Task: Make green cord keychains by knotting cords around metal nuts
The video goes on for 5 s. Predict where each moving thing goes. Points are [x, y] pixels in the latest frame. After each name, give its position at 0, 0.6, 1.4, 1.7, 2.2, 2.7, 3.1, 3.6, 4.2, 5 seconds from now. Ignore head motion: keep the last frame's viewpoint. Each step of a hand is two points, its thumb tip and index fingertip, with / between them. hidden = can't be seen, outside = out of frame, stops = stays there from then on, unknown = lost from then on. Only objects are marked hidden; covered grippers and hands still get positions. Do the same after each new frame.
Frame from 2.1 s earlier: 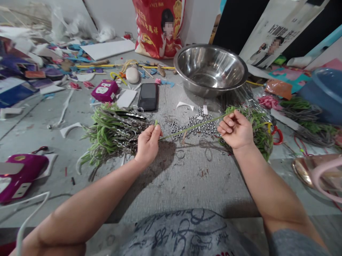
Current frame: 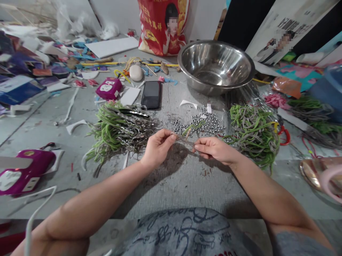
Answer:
grey cord: [185, 144] [184, 145] [187, 147] [186, 146] [182, 146] [183, 145] [191, 143] [202, 134] [192, 146] [183, 153]
left hand: [178, 136]/[174, 139] [173, 130]/[170, 137] [188, 148]/[183, 155] [179, 144]/[174, 150] [177, 137]/[174, 141] [181, 140]/[178, 145] [177, 139]/[178, 137] [175, 134]/[175, 137] [158, 119]/[157, 130] [175, 158]/[162, 164]
right hand: [193, 146]/[194, 153] [191, 156]/[195, 160] [185, 152]/[187, 153] [188, 151]/[190, 152] [182, 162]/[187, 163] [182, 161]/[185, 162] [209, 157]/[214, 159] [240, 131]/[247, 139] [216, 158]/[222, 158] [196, 154]/[204, 157]

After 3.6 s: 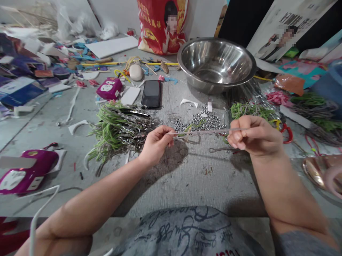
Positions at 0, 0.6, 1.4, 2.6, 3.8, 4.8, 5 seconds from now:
grey cord: [202, 132] [193, 144] [184, 152] [190, 154] [186, 149] [182, 157] [181, 158]
metal key ring clasp: hidden hidden hidden [191, 151] [188, 148] [186, 142] [184, 140]
left hand: [176, 133]/[175, 136] [158, 118]/[157, 129] [175, 156]/[163, 163] [189, 156]/[183, 161] [187, 149]/[181, 158] [187, 145]/[187, 154] [186, 143]/[185, 151]
right hand: [241, 129]/[248, 137] [216, 157]/[222, 156] [197, 153]/[205, 156] [191, 153]/[194, 153] [190, 146]/[195, 146] [188, 148]/[184, 140] [188, 150]/[183, 136]

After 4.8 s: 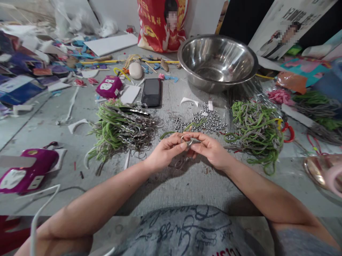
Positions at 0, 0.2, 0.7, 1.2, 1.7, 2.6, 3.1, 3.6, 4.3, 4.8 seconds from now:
green cord: [186, 129] [186, 129] [186, 129] [186, 129] [182, 133] [201, 146] [203, 149] [207, 150] [206, 150] [214, 156]
grey cord: [183, 156] [181, 157] [179, 143] [183, 149] [174, 139] [177, 161] [185, 170] [191, 173] [193, 172] [188, 171]
metal key ring clasp: [186, 141] [184, 139] [169, 125] [164, 120] [169, 120] [182, 135] [195, 142] [203, 149] [205, 152] [200, 151]
left hand: [188, 144]/[188, 153] [186, 142]/[186, 150] [171, 125]/[172, 131] [166, 121]/[166, 128] [169, 125]/[170, 131] [182, 138]/[180, 148] [198, 148]/[194, 153] [205, 156]/[199, 158] [206, 158]/[202, 159] [203, 156]/[199, 158]
right hand: [189, 147]/[184, 138] [189, 149]/[183, 135] [184, 161]/[186, 168] [199, 171]/[203, 173] [189, 128]/[186, 125] [208, 129]/[206, 131] [206, 137]/[204, 140] [210, 134]/[200, 134] [213, 131]/[205, 136] [228, 121]/[219, 134]

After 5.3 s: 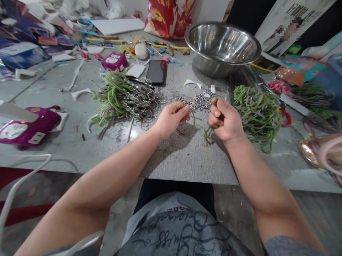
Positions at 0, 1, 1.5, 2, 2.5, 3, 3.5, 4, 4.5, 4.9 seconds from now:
green cord: [209, 132] [196, 122] [190, 118] [190, 125] [189, 126] [188, 127] [189, 130] [186, 131] [187, 128] [189, 130]
grey cord: [182, 130] hidden hidden [203, 112] [203, 115] [203, 117] [198, 118] [195, 121] hidden hidden
left hand: [190, 108]/[188, 118] [194, 118]/[191, 125] [192, 109]/[184, 118] [194, 116]/[184, 120] [194, 118]/[183, 120] [192, 119]/[186, 121] [193, 117]/[190, 121] [191, 116]/[188, 122] [193, 114]/[190, 120] [195, 119]/[193, 123]
right hand: [217, 99]/[212, 103] [193, 122]/[186, 110] [195, 120]/[193, 118] [197, 116]/[200, 103] [194, 119]/[192, 115] [195, 121]/[187, 116] [196, 123]/[194, 123] [196, 126]/[192, 128] [191, 121]/[191, 129] [189, 128]/[189, 131]

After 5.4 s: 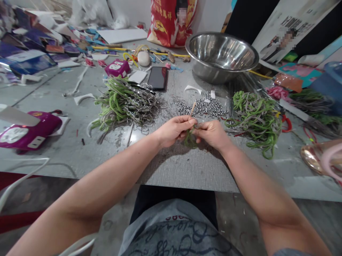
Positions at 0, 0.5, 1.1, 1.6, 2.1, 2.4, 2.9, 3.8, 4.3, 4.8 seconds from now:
green cord: [190, 136] [188, 138] [188, 133] [190, 127] [190, 124] [190, 125] [187, 122] [190, 121] [188, 124] [186, 134]
left hand: [196, 121]/[192, 128] [195, 121]/[191, 128] [193, 115]/[189, 123] [189, 114]/[187, 122] [191, 114]/[185, 122] [190, 114]/[186, 121] [188, 112]/[184, 120] [188, 110]/[184, 118] [187, 107]/[182, 117] [183, 106]/[181, 114]
right hand: [188, 131]/[190, 136] [186, 131]/[189, 137] [191, 127]/[192, 128] [194, 126]/[195, 128] [198, 123]/[203, 126] [196, 126]/[201, 124] [193, 131]/[191, 130] [192, 133]/[193, 132] [186, 132]/[191, 144] [178, 147]/[192, 158]

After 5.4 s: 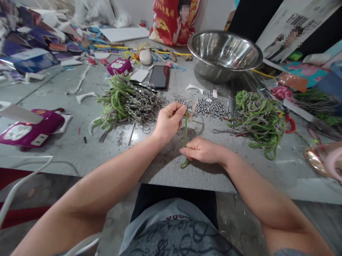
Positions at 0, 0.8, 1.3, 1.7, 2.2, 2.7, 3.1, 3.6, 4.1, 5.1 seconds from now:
green cord: [186, 134] [181, 129] [184, 135] [188, 130] [186, 140] [185, 141] [183, 144] [183, 146] [188, 148] [190, 142]
grey cord: [198, 124] [197, 124] [199, 125] [200, 118] [192, 123] [192, 123] [195, 122] stops
metal key ring clasp: [185, 105] [182, 99] [193, 113] [195, 110] hidden hidden hidden hidden hidden hidden
left hand: [186, 107]/[184, 116] [186, 101]/[181, 111] [196, 116]/[194, 124] [195, 119]/[195, 121] [184, 130]/[181, 135] [179, 124]/[186, 123] [183, 131]/[191, 135] [183, 132]/[189, 135] [186, 139]/[194, 128] [182, 140]/[194, 127]
right hand: [179, 152]/[192, 161] [192, 126]/[191, 143] [199, 118]/[199, 122] [201, 108]/[203, 113] [196, 125]/[201, 130] [197, 132]/[192, 132] [196, 137]/[189, 139] [194, 144]/[183, 144] [195, 147]/[189, 151] [208, 147]/[208, 155]

